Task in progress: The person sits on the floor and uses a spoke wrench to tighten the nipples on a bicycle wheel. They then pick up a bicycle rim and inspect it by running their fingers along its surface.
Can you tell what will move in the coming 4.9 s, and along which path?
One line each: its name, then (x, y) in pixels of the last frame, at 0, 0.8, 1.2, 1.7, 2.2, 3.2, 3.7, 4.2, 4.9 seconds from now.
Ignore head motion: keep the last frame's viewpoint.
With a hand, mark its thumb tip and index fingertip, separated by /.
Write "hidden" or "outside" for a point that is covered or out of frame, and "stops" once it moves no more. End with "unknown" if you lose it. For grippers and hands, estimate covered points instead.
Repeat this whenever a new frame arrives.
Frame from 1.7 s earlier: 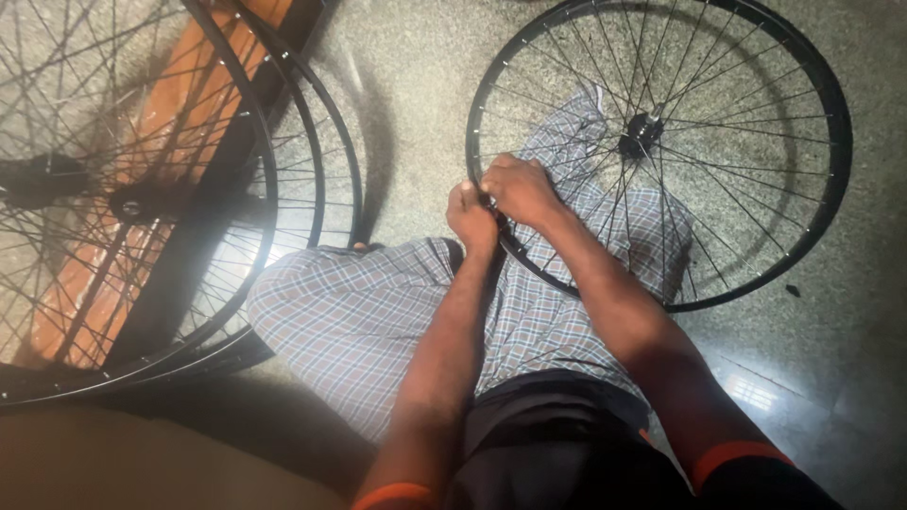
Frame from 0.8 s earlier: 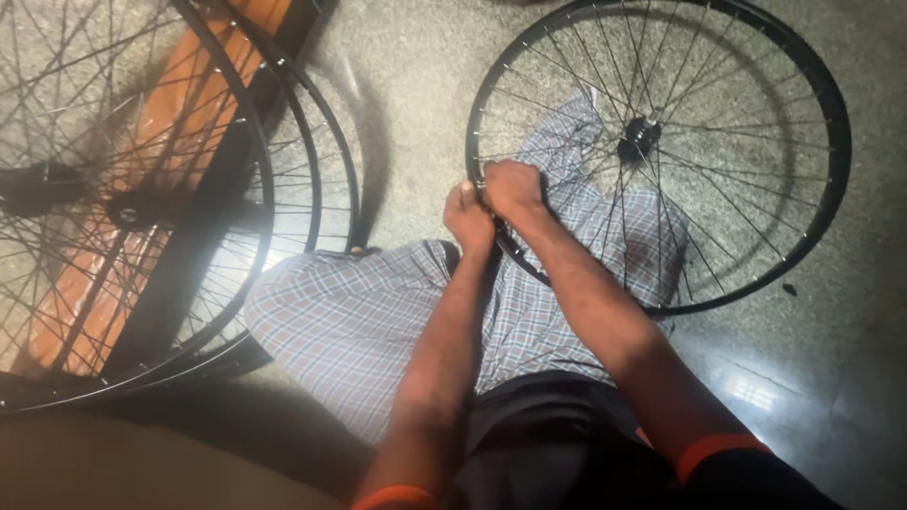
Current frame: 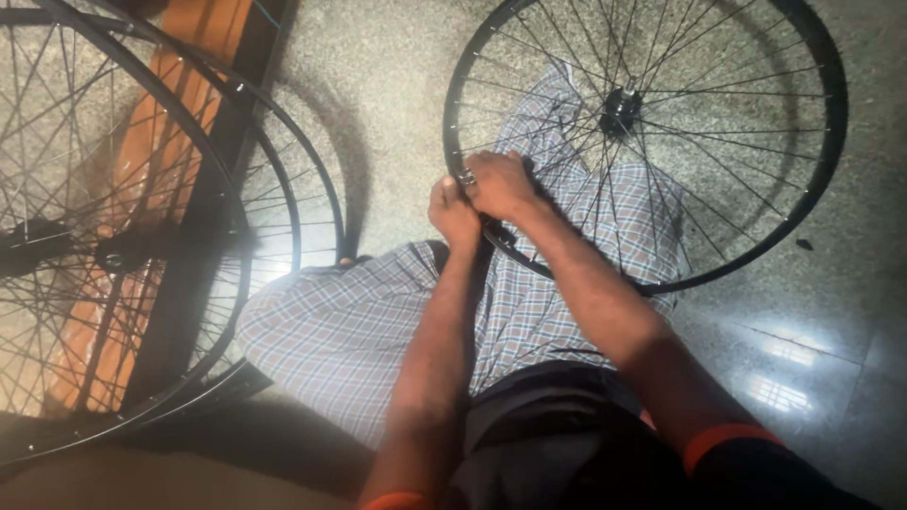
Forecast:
right hand: (468, 186)/(467, 163) (464, 181)/(471, 172) (469, 182)/(460, 159) (467, 176)/(470, 171) (489, 193)/(488, 187) (466, 173)/(467, 174) (457, 184)/(466, 171) (465, 189)/(466, 177) (467, 177)/(474, 166)

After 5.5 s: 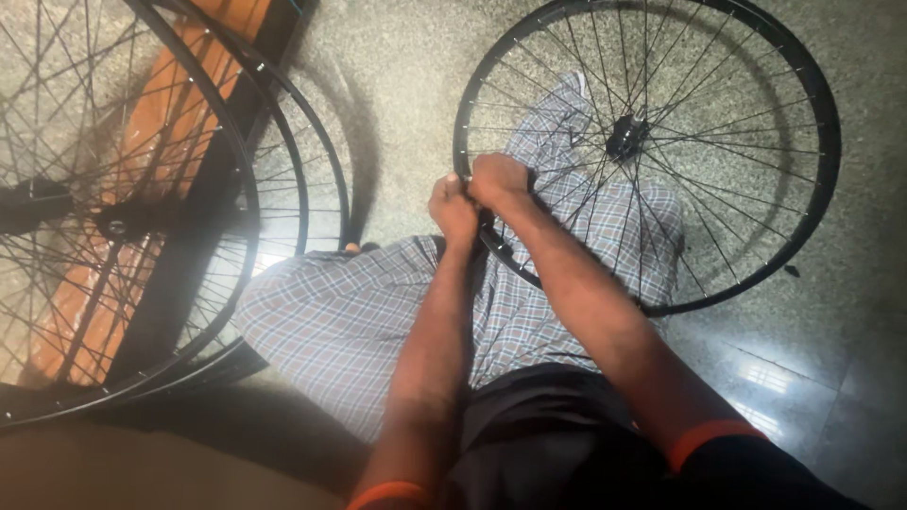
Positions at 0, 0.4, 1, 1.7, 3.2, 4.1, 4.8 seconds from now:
black spoked bicycle wheel: (638, 143) (642, 147) (644, 144) (651, 153) stops
small round metal spoke wrench: (469, 178) (490, 170) (497, 182) (487, 186) (495, 177) (485, 176) (485, 178)
right hand: (477, 181)/(484, 175) (493, 176)/(495, 171) (505, 190)/(504, 178) (483, 180)/(486, 180) (487, 183)/(491, 177) (488, 189)/(488, 173) (492, 180)/(494, 166)

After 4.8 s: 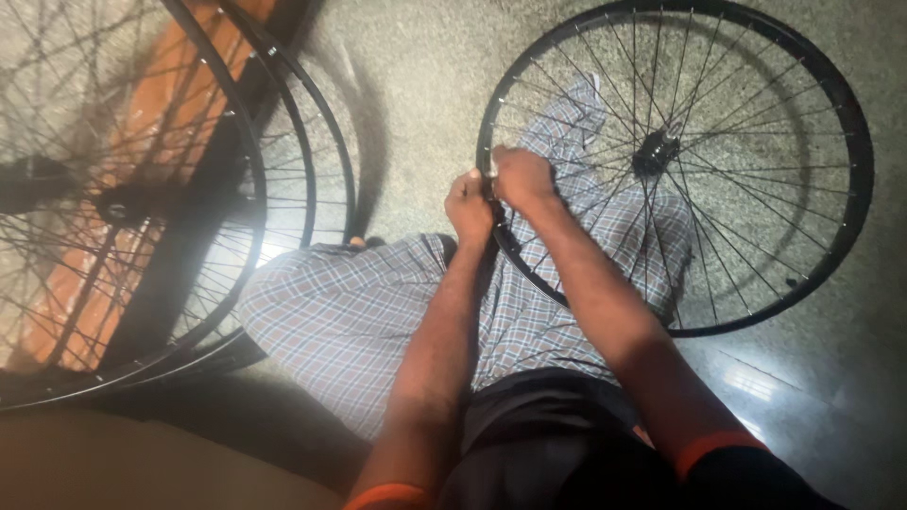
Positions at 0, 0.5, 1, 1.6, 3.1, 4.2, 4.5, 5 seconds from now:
small round metal spoke wrench: (493, 174) (496, 178) (507, 167) (494, 156) (495, 169) (491, 181) (492, 180) (514, 176)
right hand: (500, 177)/(502, 162) (499, 180)/(499, 175) (512, 171)/(514, 170) (500, 152)/(504, 146) (494, 186)/(492, 160) (498, 194)/(500, 184) (494, 180)/(501, 176) (514, 179)/(520, 170)

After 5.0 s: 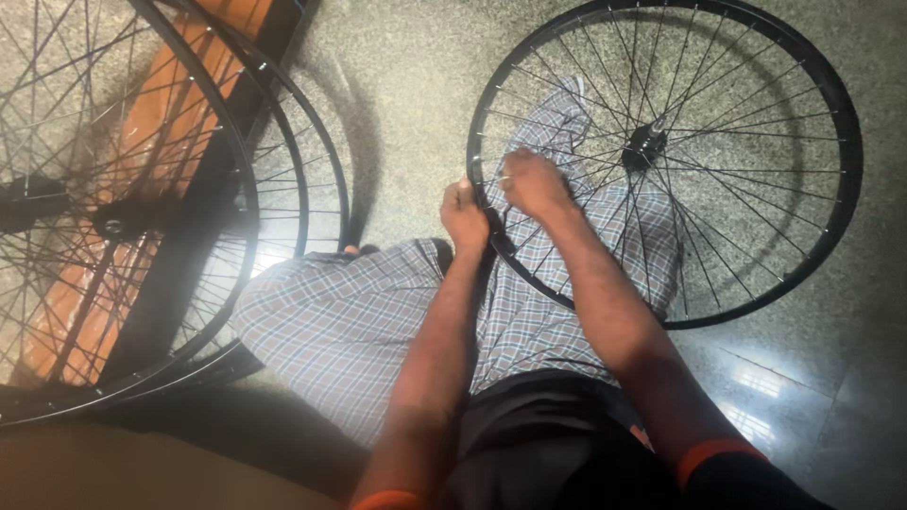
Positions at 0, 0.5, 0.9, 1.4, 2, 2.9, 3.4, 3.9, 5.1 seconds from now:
black spoked bicycle wheel: (655, 153) (655, 155) (653, 153) (652, 152) (653, 150) (655, 152) (658, 155) (649, 134) (640, 138)
small round metal spoke wrench: (503, 178) (503, 171) (495, 176) (492, 175) (490, 176) (489, 171) (492, 185) (496, 190) (474, 180)
left hand: (463, 182)/(474, 195) (457, 187)/(466, 185) (457, 187)/(467, 186) (456, 185)/(467, 186) (458, 185)/(468, 187) (460, 182)/(473, 187) (467, 181)/(480, 187) (468, 179)/(468, 173) (456, 178)/(468, 184)
right hand: (503, 182)/(509, 173) (497, 177)/(512, 167) (487, 179)/(503, 169) (483, 179)/(499, 169) (484, 180)/(495, 170) (487, 187)/(492, 165) (496, 185)/(497, 180) (504, 179)/(502, 167) (477, 181)/(484, 174)

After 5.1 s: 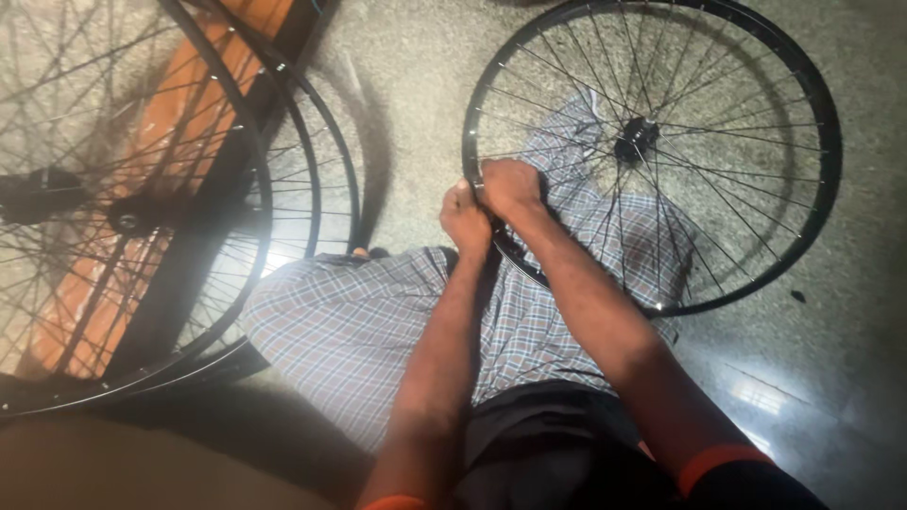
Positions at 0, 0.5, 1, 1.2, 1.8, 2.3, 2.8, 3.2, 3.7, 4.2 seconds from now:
small round metal spoke wrench: (479, 186) (477, 187) (490, 188) (482, 178) (479, 179) (500, 178) (482, 177) (483, 178) (491, 180) (480, 181)
right hand: (481, 186)/(489, 180) (478, 183)/(486, 179) (487, 194)/(485, 183) (483, 186)/(490, 170) (484, 182)/(488, 173) (502, 185)/(505, 176) (479, 184)/(490, 175) (476, 183)/(487, 173) (497, 179)/(499, 177) (481, 191)/(488, 171)

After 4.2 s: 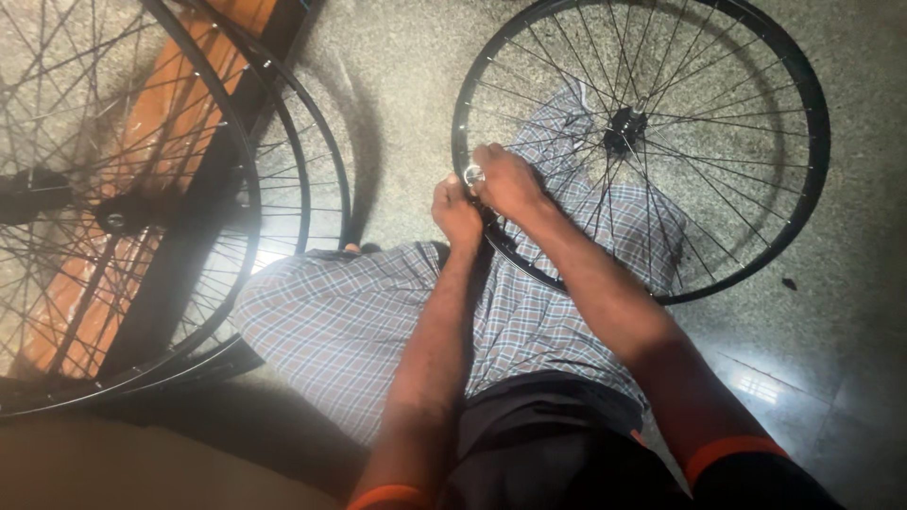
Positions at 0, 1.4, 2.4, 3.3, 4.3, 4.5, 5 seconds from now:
left hand: (452, 179)/(465, 185) (435, 171)/(455, 184) (444, 174)/(458, 188) (447, 172)/(462, 187) (446, 175)/(461, 190) stops
right hand: (475, 184)/(481, 164) (474, 172)/(480, 167) (463, 188)/(477, 183) (473, 188)/(480, 180) (469, 190)/(477, 185) (472, 188)/(479, 178) (468, 183)/(477, 171)

